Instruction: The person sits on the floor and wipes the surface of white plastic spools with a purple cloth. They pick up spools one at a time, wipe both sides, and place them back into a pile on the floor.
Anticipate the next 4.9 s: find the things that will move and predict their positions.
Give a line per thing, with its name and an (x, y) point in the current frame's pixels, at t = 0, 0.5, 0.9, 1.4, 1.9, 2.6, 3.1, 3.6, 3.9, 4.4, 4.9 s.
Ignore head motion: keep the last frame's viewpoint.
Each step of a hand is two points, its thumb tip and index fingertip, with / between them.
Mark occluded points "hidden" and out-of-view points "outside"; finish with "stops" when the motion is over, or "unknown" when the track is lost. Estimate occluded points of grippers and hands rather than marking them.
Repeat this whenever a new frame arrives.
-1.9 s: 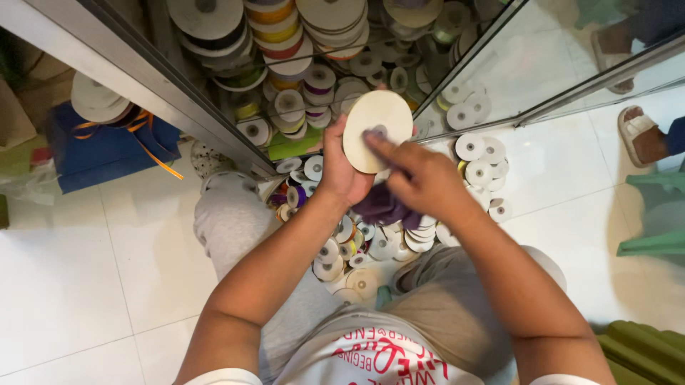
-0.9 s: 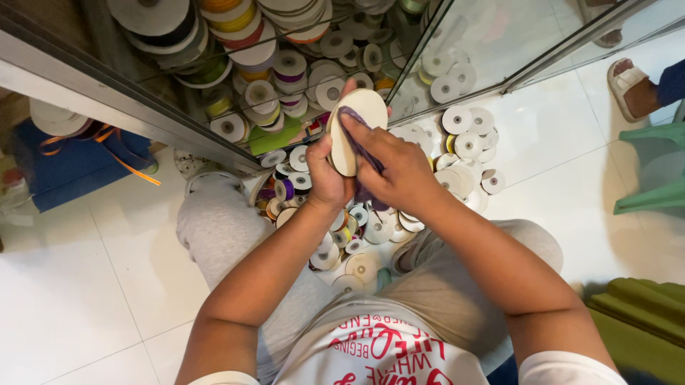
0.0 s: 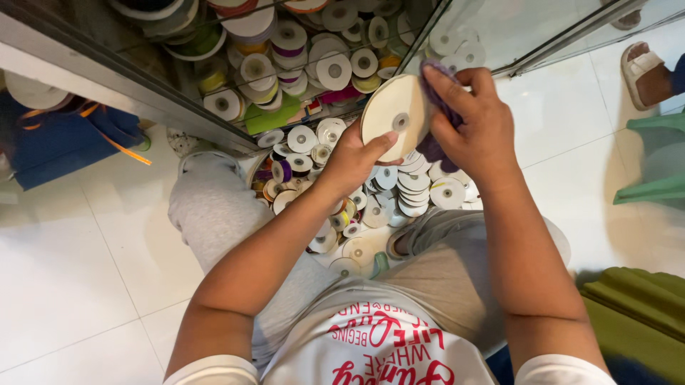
cream ribbon spool: (397, 120) (397, 108) (391, 112) (394, 100) (389, 112) (384, 103) (382, 99) (386, 100) (386, 101) (396, 95) (392, 104)
purple cloth: (439, 118) (402, 168) (408, 151) (397, 162) (414, 149) (409, 145) (393, 160) (399, 146) (398, 147) (398, 167) (420, 133)
left hand: (396, 140)/(397, 119) (388, 144)/(397, 114) (392, 141)/(395, 107) (382, 143)/(391, 106) (394, 138)/(390, 95) (380, 141)/(374, 88) (374, 134)/(369, 89) (382, 137)/(378, 93) (380, 137)/(380, 98) (379, 136)/(384, 98) (389, 136)/(384, 103)
right hand: (438, 116)/(428, 77) (403, 146)/(386, 110) (414, 134)/(404, 96) (398, 147)/(380, 115) (420, 127)/(407, 93) (416, 128)/(399, 98) (401, 144)/(380, 116) (414, 132)/(393, 100) (409, 131)/(390, 99) (397, 145)/(376, 112) (433, 106)/(426, 58)

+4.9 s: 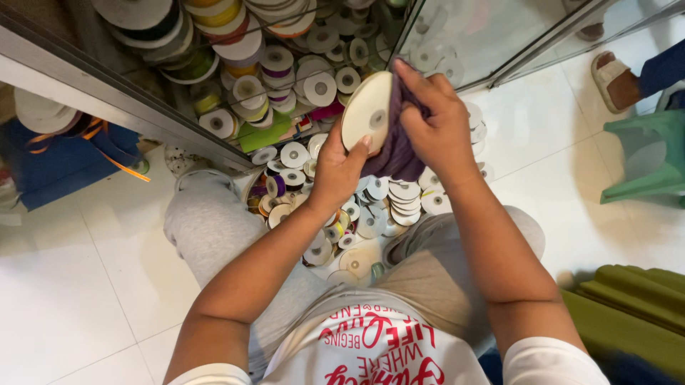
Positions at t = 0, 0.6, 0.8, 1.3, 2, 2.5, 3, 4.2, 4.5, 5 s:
cream ribbon spool: (370, 114) (385, 163) (376, 136) (369, 123) (368, 123) (368, 134) (358, 120) (367, 123) (366, 132) (357, 115)
purple cloth: (397, 139) (407, 151) (414, 120) (368, 140) (384, 173) (382, 152) (380, 165) (375, 146) (384, 147) (380, 174)
left hand: (369, 143)/(364, 114) (383, 177)/(389, 163) (377, 153)/(377, 142) (372, 161)/(375, 133) (364, 153)/(366, 120) (369, 155)/(367, 124) (333, 132)/(344, 115) (364, 158)/(366, 118) (367, 163)/(369, 120) (346, 153)/(343, 109)
right hand: (407, 114)/(397, 71) (398, 143)/(378, 123) (409, 121)/(397, 88) (375, 152)/(351, 126) (376, 155)/(350, 135) (390, 141)/(368, 116) (380, 152)/(355, 130) (384, 142)/(366, 108) (391, 135)/(373, 100) (373, 157)/(347, 134)

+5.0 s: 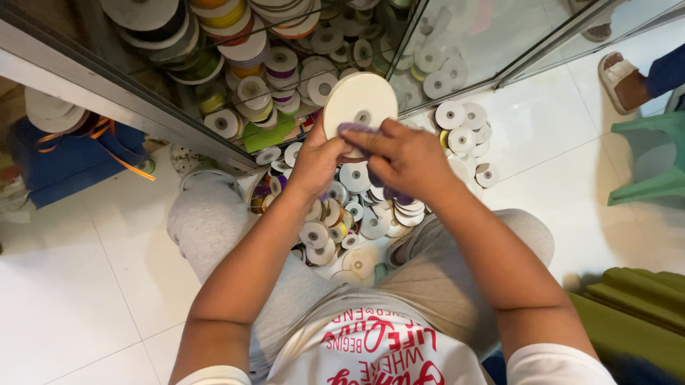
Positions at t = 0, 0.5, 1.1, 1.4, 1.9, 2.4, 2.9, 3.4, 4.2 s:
cream ribbon spool: (361, 114) (363, 106) (374, 140) (356, 130) (345, 133) (350, 128) (351, 134) stops
purple cloth: (383, 173) (401, 140) (415, 140) (397, 125) (370, 156) (352, 156) (369, 156) (363, 176) (372, 168)
left hand: (349, 152)/(346, 109) (360, 150)/(348, 108) (329, 122)/(383, 122) (320, 121)/(360, 107) (302, 126)/(339, 108) (312, 127)/(344, 117) (328, 134)/(358, 119) (329, 137)/(361, 118) (340, 140)/(353, 100)
right hand: (376, 156)/(350, 134) (411, 110)/(413, 72) (401, 133)/(395, 98) (390, 127)/(387, 97) (370, 149)/(349, 121) (358, 165)/(335, 139) (374, 142)/(354, 112) (365, 162)/(345, 137) (370, 149)/(359, 120)

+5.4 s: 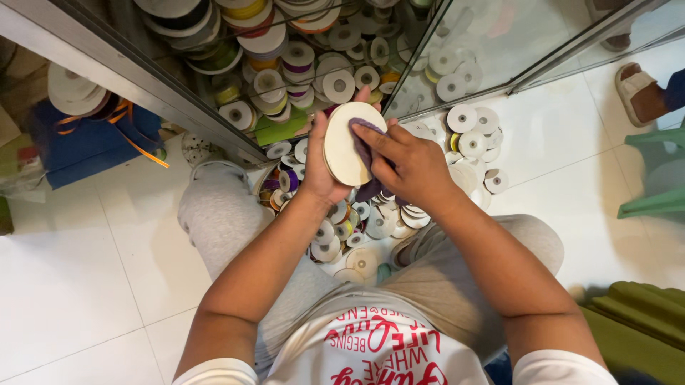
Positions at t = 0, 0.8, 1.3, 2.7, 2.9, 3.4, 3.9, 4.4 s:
cream ribbon spool: (354, 143) (365, 144) (363, 149) (394, 136) (396, 139) (383, 135) (362, 124) (365, 123)
purple cloth: (369, 171) (367, 174) (380, 178) (432, 116) (428, 113) (400, 106) (406, 148) (382, 141)
left hand: (315, 117)/(364, 95) (345, 115)/(381, 110) (347, 116)/(381, 112) (375, 171)/(385, 136) (373, 177)/(390, 141) (378, 163)/(389, 138) (372, 149)/(371, 134) (375, 161)/(376, 141)
right hand: (375, 160)/(355, 134) (370, 172)/(346, 149) (376, 167)/(357, 135) (417, 118)/(435, 68) (416, 120)/(430, 74) (406, 134)/(387, 105) (400, 152)/(389, 113) (390, 152)/(369, 117)

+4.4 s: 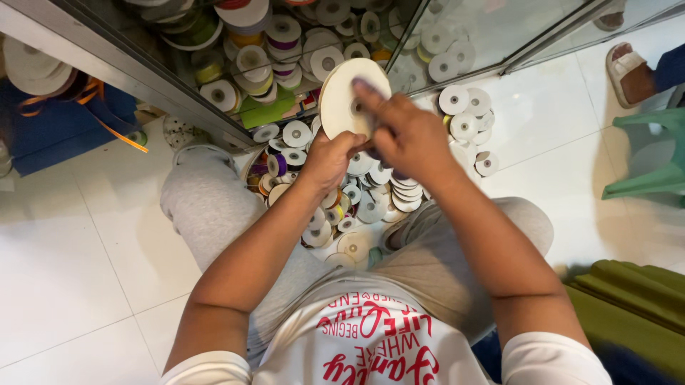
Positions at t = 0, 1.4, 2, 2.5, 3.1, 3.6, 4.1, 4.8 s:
cream ribbon spool: (354, 104) (372, 108) (367, 107) (360, 108) (356, 107) (360, 104) (363, 103) (366, 106)
purple cloth: (372, 123) (373, 154) (376, 151) (382, 147) (379, 145) (368, 153) (372, 150) (373, 114)
left hand: (366, 144)/(366, 123) (365, 144)/(369, 126) (369, 142)/(368, 114) (364, 136)/(365, 107) (362, 134)/(360, 102) (358, 136)/(354, 100) (360, 137)/(358, 99) (364, 137)/(360, 101)
right hand: (381, 135)/(359, 98) (372, 148)/(344, 121) (372, 145)/(360, 103) (384, 133)/(370, 93) (381, 137)/(364, 99) (370, 148)/(351, 112) (373, 144)/(355, 108) (375, 135)/(362, 93)

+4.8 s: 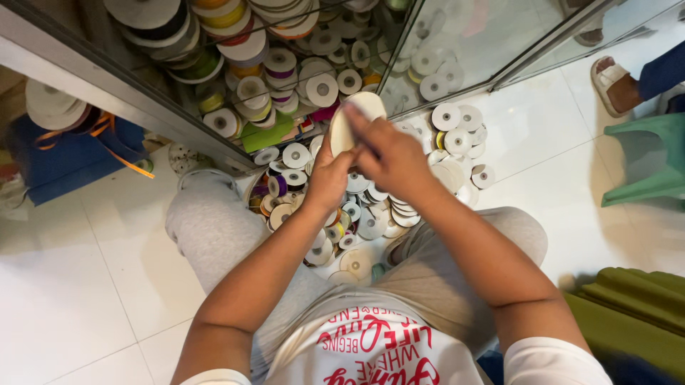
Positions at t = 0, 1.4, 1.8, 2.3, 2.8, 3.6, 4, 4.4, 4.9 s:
cream ribbon spool: (356, 126) (378, 150) (352, 127) (355, 132) (353, 128) (362, 128) (366, 131) (360, 138) (349, 141)
purple cloth: (362, 134) (414, 129) (375, 178) (384, 169) (375, 166) (369, 158) (415, 152) (390, 177) (376, 165)
left hand: (356, 155)/(351, 121) (374, 174)/(372, 158) (359, 156)/(354, 138) (357, 157)/(354, 139) (357, 154)/(354, 135) (359, 168)/(366, 149) (357, 151)/(351, 124) (392, 184)/(364, 113) (331, 131)/(349, 101)
right hand: (365, 153)/(350, 114) (405, 134)/(399, 90) (379, 167)/(350, 143) (387, 153)/(359, 126) (375, 165)/(348, 140) (366, 160)/(341, 136) (408, 116)/(394, 91) (366, 151)/(367, 111) (370, 145)/(365, 110)

